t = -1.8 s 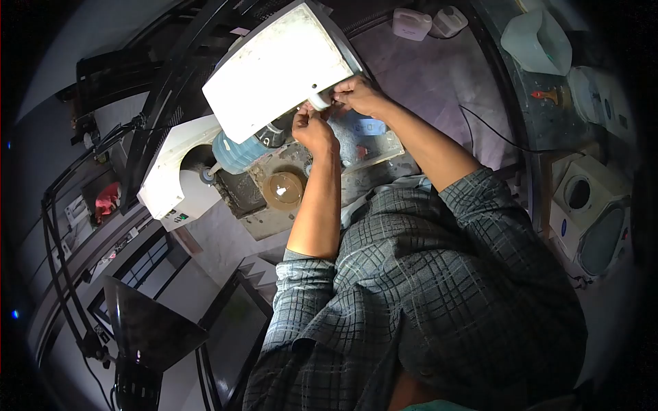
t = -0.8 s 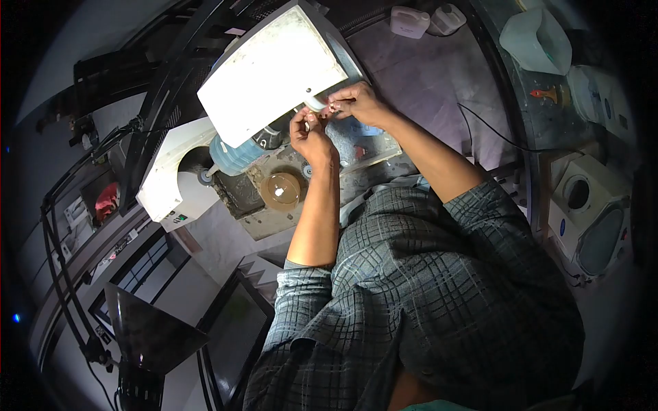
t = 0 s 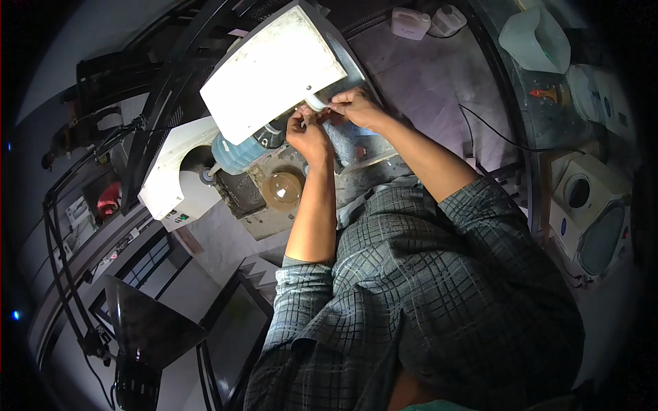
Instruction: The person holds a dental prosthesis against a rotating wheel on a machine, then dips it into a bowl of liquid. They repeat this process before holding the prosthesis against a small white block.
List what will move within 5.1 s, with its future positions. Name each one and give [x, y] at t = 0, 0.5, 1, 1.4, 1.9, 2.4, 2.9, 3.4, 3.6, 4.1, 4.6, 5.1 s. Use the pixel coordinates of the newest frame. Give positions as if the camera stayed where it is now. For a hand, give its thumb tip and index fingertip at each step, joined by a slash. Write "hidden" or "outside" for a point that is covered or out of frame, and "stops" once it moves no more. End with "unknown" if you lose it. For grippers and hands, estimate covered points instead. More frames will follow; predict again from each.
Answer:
pink partial denture: [322, 113] [323, 114] [324, 109] [292, 155] [236, 243] [243, 244] [267, 247] [278, 236] [282, 233] [311, 197] [299, 223] [285, 231]
left hand: [307, 105]/[311, 106] [310, 106]/[314, 108] [304, 104]/[310, 106] [269, 161]/[269, 154] [217, 275]/[206, 268] [220, 274]/[211, 266] [237, 275]/[229, 270] [242, 259]/[239, 248] [247, 254]/[245, 243] [281, 213]/[283, 204] [275, 244]/[275, 235] [268, 248]/[267, 241]
right hand: [329, 104]/[328, 101] [330, 108]/[324, 108] [328, 103]/[323, 107] [351, 134]/[346, 115] [369, 134]/[356, 119] [371, 135]/[357, 122] [370, 136]/[358, 125] [370, 137]/[358, 126] [371, 136]/[359, 126] [361, 159]/[348, 159] [358, 154]/[361, 152] [359, 150]/[359, 149]

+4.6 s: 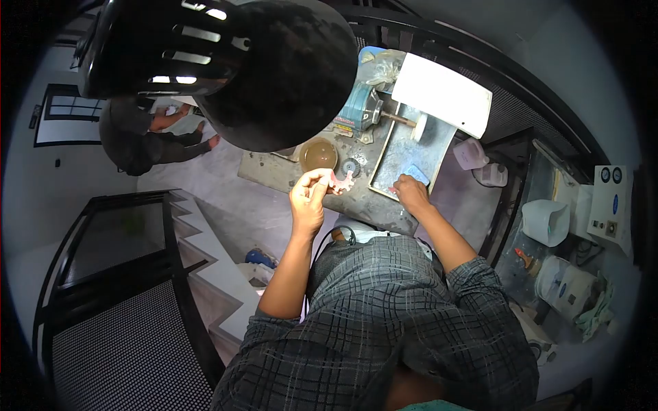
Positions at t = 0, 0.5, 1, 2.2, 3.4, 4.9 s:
pink partial denture: [341, 183] [310, 181] [360, 180] [402, 186] stops
left hand: [326, 175]/[330, 170] [296, 176]/[299, 171] [349, 167]/[352, 166] [330, 155]/[327, 149] [310, 140]/[316, 139] [321, 152]/[323, 154]
right hand: [397, 187]/[399, 188] [399, 186]/[399, 186] [406, 184]/[410, 179] [416, 190]/[420, 184] [417, 190]/[419, 185] [412, 184]/[418, 173]

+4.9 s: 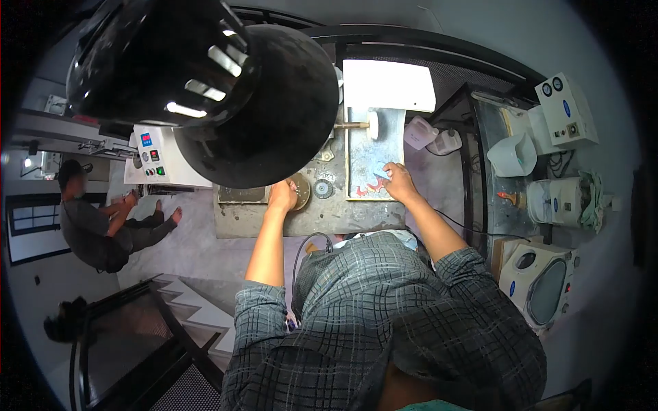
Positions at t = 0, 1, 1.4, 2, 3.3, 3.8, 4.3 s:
blue polishing compound block: [381, 171] [378, 152] [383, 145] [381, 142] [382, 139] [384, 146] [382, 160]
left hand: [291, 184]/[293, 186] [301, 193]/[300, 189] [305, 188]/[304, 184] stops
right hand: [386, 179]/[387, 167] [377, 145]/[381, 141] [376, 143]/[382, 138] [372, 140]/[383, 133] [371, 141]/[383, 132] [374, 146]/[383, 140] [384, 164]/[387, 147]

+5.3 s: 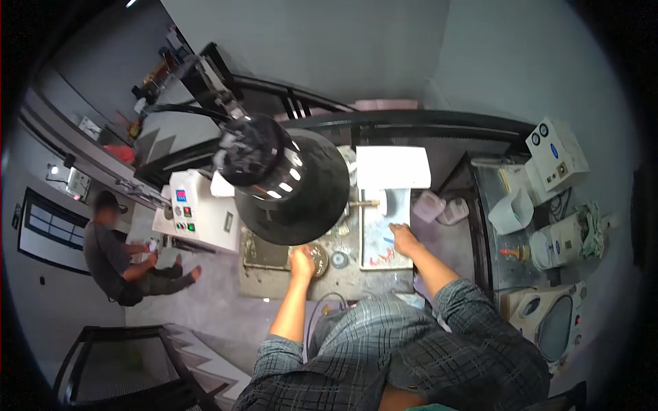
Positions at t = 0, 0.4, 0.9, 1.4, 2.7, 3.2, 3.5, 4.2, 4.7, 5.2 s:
pink partial denture: hidden [354, 238] [386, 226] [385, 220] [384, 220] stops
left hand: [304, 249]/[308, 246] [356, 232]/[355, 229] [381, 221]/[384, 222] [381, 217]/[382, 215] [380, 217]/[380, 215] [379, 218]/[379, 215] [382, 217]/[384, 215] [375, 215]/[378, 214] stops
right hand: [396, 236]/[390, 224] [371, 236]/[369, 234] [389, 222]/[387, 222] [389, 211]/[388, 215] [388, 212]/[387, 215] [389, 210]/[387, 214] [389, 213]/[386, 214] [385, 214]/[384, 217] stops

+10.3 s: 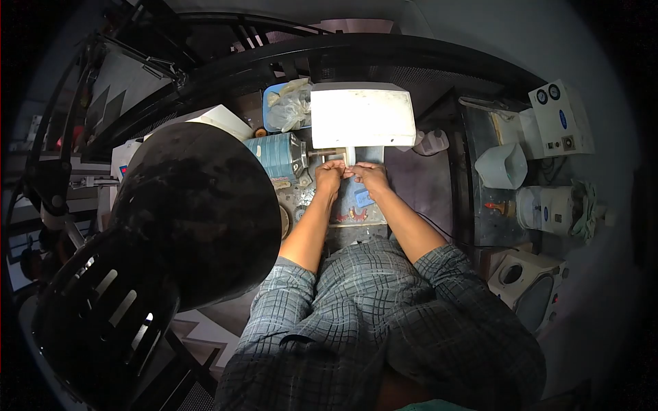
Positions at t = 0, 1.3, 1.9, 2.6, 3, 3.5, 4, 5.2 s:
pink partial denture: [345, 169] [341, 168] [349, 171] [354, 170] [349, 171] [338, 197] [340, 200] [351, 171]
left hand: [343, 161]/[346, 160] [339, 162]/[343, 161] [345, 164]/[348, 162] [349, 166]/[349, 164] [345, 166]/[346, 162] [331, 193]/[337, 192] [335, 193]/[341, 191] [342, 164]/[344, 161]
right hand: [351, 165]/[354, 164] [347, 167]/[346, 167] [355, 164]/[353, 164] [359, 163]/[358, 163] [355, 164]/[353, 165] [352, 188]/[347, 186] [346, 197]/[343, 194] [354, 163]/[355, 162]

